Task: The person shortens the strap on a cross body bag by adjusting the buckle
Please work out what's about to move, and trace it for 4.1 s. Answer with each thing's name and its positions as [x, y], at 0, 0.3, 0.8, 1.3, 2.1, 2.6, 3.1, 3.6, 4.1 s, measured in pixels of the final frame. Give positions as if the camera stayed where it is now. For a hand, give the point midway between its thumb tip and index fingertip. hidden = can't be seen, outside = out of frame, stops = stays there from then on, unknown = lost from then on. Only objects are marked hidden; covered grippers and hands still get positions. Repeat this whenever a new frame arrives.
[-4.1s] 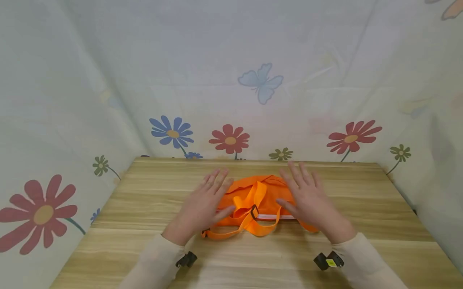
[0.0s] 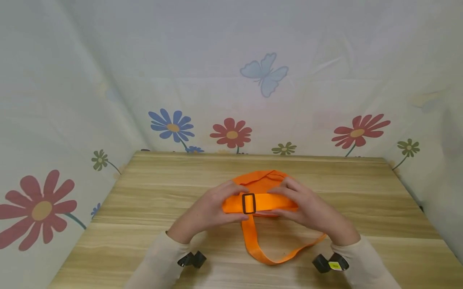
left hand: [244, 204] [243, 202] [243, 196] [244, 195] [238, 191] [240, 192] [244, 195] [244, 198] [241, 194]
right hand: [266, 203] [263, 203] [264, 199] [259, 197] [262, 196] [262, 195] [256, 196] [256, 198] [263, 199]

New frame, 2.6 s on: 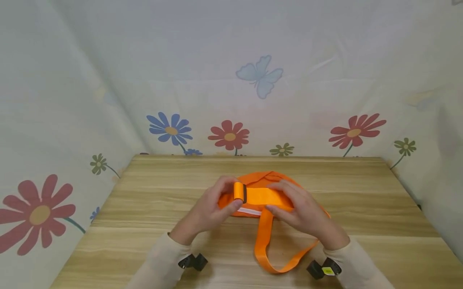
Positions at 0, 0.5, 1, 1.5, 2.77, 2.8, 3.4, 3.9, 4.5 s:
left hand: [237, 193] [241, 196] [241, 198] [239, 195] [244, 205] [243, 205] [242, 206] [232, 204] [204, 204]
right hand: [259, 196] [254, 197] [254, 198] [260, 199] [250, 203] [250, 202] [251, 204] [255, 200] [259, 200]

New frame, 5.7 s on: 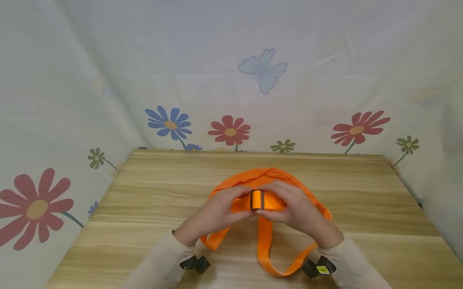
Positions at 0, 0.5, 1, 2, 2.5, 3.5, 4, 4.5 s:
left hand: [251, 202] [237, 198] [236, 194] [242, 197] [243, 198] [241, 199] [236, 199] [234, 198]
right hand: [252, 200] [264, 199] [263, 200] [254, 203] [252, 203] [251, 203] [257, 202] [258, 204]

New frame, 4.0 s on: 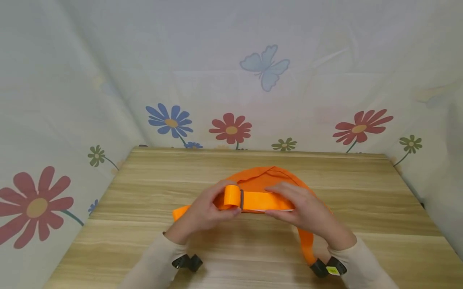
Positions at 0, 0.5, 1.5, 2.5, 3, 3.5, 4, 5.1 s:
left hand: [237, 198] [235, 197] [242, 205] [245, 206] [242, 208] [226, 204] [207, 205] [220, 209]
right hand: [259, 202] [260, 203] [252, 206] [249, 206] [250, 210] [259, 203] [263, 200] [258, 201]

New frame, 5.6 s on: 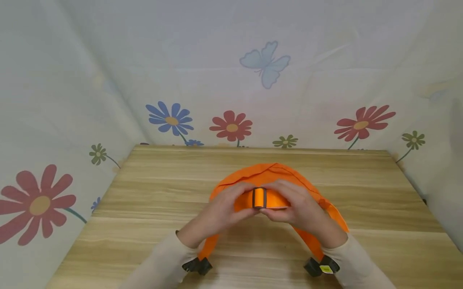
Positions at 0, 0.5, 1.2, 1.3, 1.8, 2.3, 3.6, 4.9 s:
left hand: [254, 200] [242, 197] [243, 192] [244, 191] [244, 191] [245, 196] [246, 200] [242, 199]
right hand: [255, 199] [272, 199] [269, 200] [267, 199] [256, 201] [255, 202] [248, 206] [253, 203]

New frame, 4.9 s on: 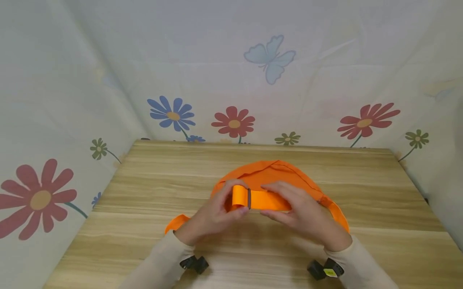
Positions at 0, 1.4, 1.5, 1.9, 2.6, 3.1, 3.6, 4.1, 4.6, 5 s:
left hand: [244, 196] [242, 198] [242, 198] [242, 196] [245, 205] [250, 209] [247, 208] [246, 209] [233, 206] [215, 206]
right hand: [255, 200] [262, 202] [262, 203] [261, 204] [254, 206] [251, 205] [254, 205] [255, 209] [258, 205] [265, 202]

